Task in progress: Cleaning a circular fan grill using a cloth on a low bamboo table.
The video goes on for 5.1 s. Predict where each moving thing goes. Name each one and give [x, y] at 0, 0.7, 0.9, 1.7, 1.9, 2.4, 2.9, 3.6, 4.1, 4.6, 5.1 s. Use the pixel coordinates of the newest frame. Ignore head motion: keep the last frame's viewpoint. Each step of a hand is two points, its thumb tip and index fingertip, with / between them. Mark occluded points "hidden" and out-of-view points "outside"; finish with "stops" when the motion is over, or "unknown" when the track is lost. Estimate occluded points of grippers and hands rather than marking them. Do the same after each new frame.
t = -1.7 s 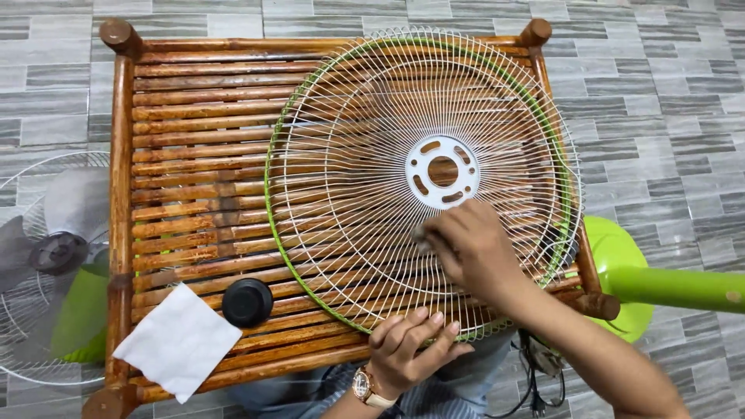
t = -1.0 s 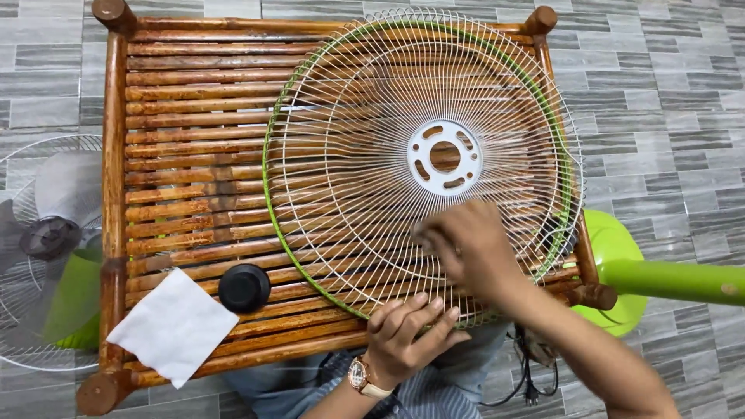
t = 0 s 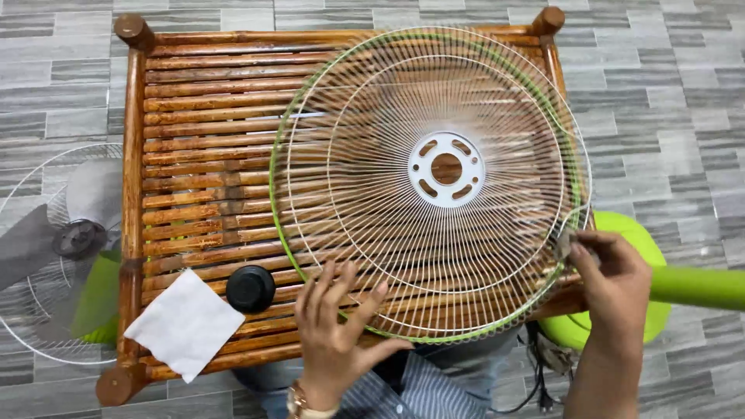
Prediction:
small dirty grey cloth: [565, 246] [439, 235] [434, 259] [432, 255] [433, 273] [438, 243] [447, 204] [477, 324] [544, 312] [586, 287] [612, 257]
left hand: [414, 342]/[383, 282] [457, 340]/[431, 304] [457, 341]/[430, 306] [456, 338]/[431, 306] [454, 341]/[428, 305] [458, 343]/[431, 308] [457, 340]/[431, 307] [457, 339]/[430, 305] [414, 333]/[420, 314] [442, 335]/[451, 333] [465, 357]/[448, 320]
right hand: [571, 253]/[579, 237] [435, 236]/[438, 230] [439, 264]/[434, 261] [436, 258]/[432, 254] [436, 271]/[429, 264] [441, 241]/[438, 233] [446, 207]/[452, 200] [481, 333]/[479, 323] [552, 321]/[550, 315] [596, 294]/[593, 270] [625, 259]/[639, 252]

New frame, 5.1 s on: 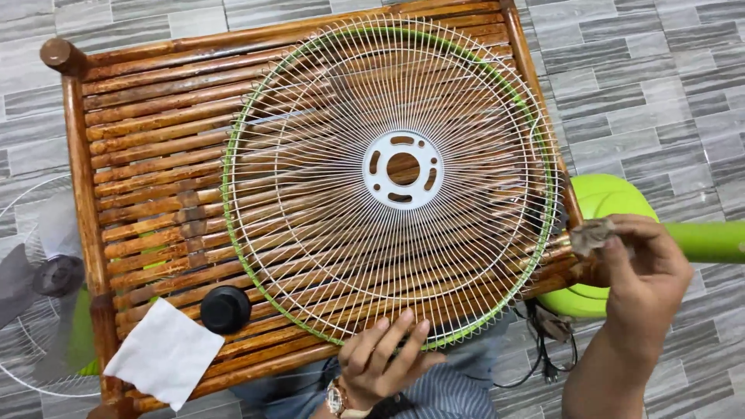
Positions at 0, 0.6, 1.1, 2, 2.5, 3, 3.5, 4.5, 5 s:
white wire fan grill with green rim: [397, 175] [400, 173] [402, 172] [401, 168] [400, 169] [404, 168] [399, 168] [419, 174] [419, 174]
small dirty grey cloth: [590, 237] [411, 220] [408, 218] [417, 293] [409, 195] [413, 237] [490, 242] [448, 317] [446, 287]
left hand: [445, 356]/[424, 321] [465, 352]/[429, 316] [462, 349]/[430, 314] [459, 338]/[430, 313] [459, 345]/[428, 314] [458, 342]/[430, 313] [465, 334]/[434, 310] [431, 333]/[422, 320] [377, 316]/[367, 305]
right hand: [603, 238]/[617, 229] [410, 223]/[412, 216] [407, 217]/[406, 210] [429, 299]/[423, 284] [411, 188]/[412, 179] [415, 242]/[415, 229] [506, 236]/[500, 225] [483, 325]/[474, 291] [501, 286]/[507, 271]

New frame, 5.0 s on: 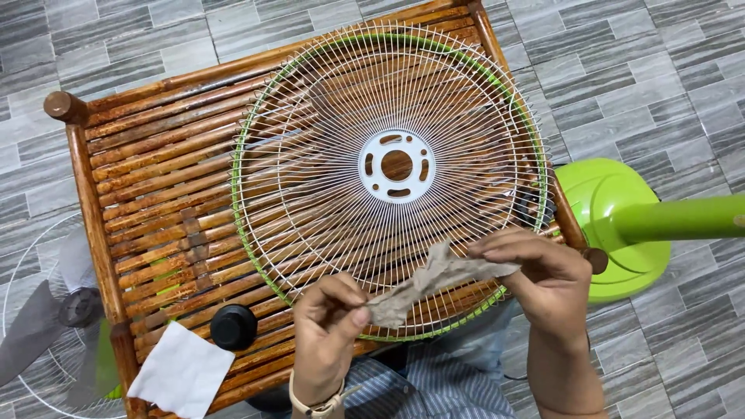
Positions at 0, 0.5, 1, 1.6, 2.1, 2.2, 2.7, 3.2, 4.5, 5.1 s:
small dirty grey cloth: [433, 279] [417, 298] [409, 208] [414, 246] [402, 197] [402, 217] [408, 274] [416, 277] [573, 213] [410, 204]
left hand: [369, 314]/[358, 304] [427, 336]/[422, 319] [422, 313]/[416, 300] [416, 312]/[412, 302] [417, 309]/[411, 303] [418, 311]/[411, 306] [426, 325]/[410, 304] [418, 309]/[413, 304] [367, 309]/[341, 294] [425, 324]/[422, 313]
right hand: [489, 272]/[491, 257] [457, 317]/[429, 304] [414, 213]/[402, 203] [414, 295]/[402, 253] [395, 280]/[394, 208] [391, 297]/[390, 221] [399, 335]/[400, 279] [433, 305]/[421, 285] [594, 221]/[583, 198] [426, 217]/[413, 199]

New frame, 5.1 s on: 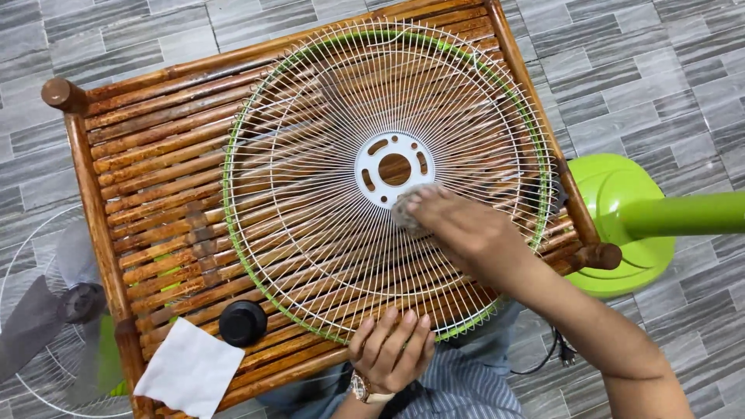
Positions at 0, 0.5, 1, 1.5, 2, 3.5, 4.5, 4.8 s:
small dirty grey cloth: [413, 209] [412, 259] [404, 224] [399, 283] [406, 277] [553, 291] [505, 209] [410, 245]
left hand: [428, 329]/[425, 318] [428, 323]/[422, 317] [425, 325]/[425, 319] [427, 325]/[419, 317] [431, 330]/[419, 318] [355, 310]/[344, 290] [421, 331]/[413, 319] [421, 323]/[415, 316]
right hand: [429, 222]/[417, 204] [440, 324]/[412, 272] [401, 284]/[397, 212] [408, 337]/[391, 279] [404, 327]/[399, 271] [564, 297]/[569, 280] [514, 220]/[518, 202] [419, 264]/[407, 243]

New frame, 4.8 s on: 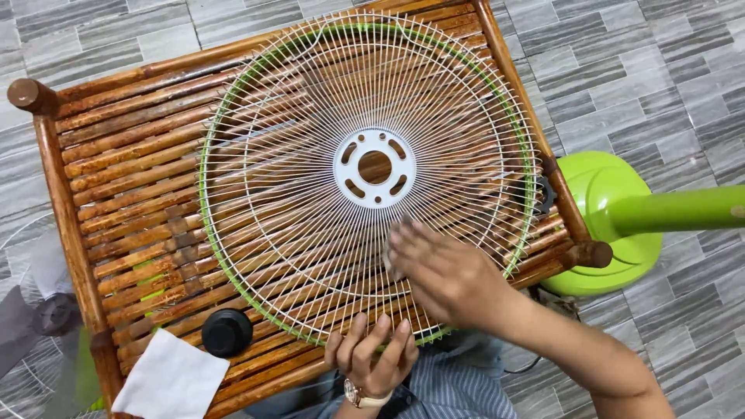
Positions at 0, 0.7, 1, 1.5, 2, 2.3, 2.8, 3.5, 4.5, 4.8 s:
white wire fan grill with green rim: [370, 172] [368, 173] [368, 175] [362, 179] [371, 180] [370, 176] [361, 185] [359, 182] [365, 172] [372, 177]
small dirty grey cloth: [396, 250] [399, 276] [390, 225] [383, 270] [397, 292] [371, 263] [377, 280] [513, 192] [543, 186] [534, 183]
left hand: [409, 329]/[403, 323] [412, 331]/[403, 322] [410, 331]/[406, 322] [409, 335]/[400, 320] [412, 332]/[408, 327] [415, 349]/[401, 338] [374, 354]/[350, 318] [386, 359]/[338, 300] [397, 343]/[364, 314] [431, 343]/[392, 318]
right hand: [406, 269]/[393, 248] [412, 323]/[397, 285] [376, 276]/[377, 221] [376, 359]/[370, 274] [391, 396]/[388, 312] [367, 334]/[360, 246] [400, 311]/[378, 279] [522, 203]/[538, 158] [551, 195]/[544, 177] [553, 186]/[549, 166]

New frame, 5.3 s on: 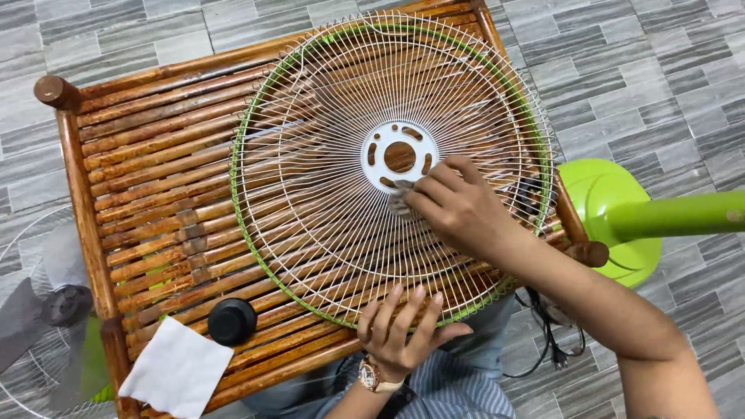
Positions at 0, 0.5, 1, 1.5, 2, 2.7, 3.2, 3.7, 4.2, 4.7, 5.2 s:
small dirty grey cloth: [402, 199] [417, 249] [422, 257] [416, 206] [435, 236] [403, 217] [409, 218] [409, 227] [405, 219] [412, 260] [403, 220]
right hand: [410, 199]/[410, 192] [433, 254]/[422, 240] [424, 254]/[425, 242] [420, 214]/[415, 196] [444, 246]/[433, 227] [409, 233]/[399, 215] [407, 223]/[412, 211] [409, 233]/[403, 221] [404, 220]/[403, 211] [419, 273]/[411, 259] [400, 220]/[402, 212]

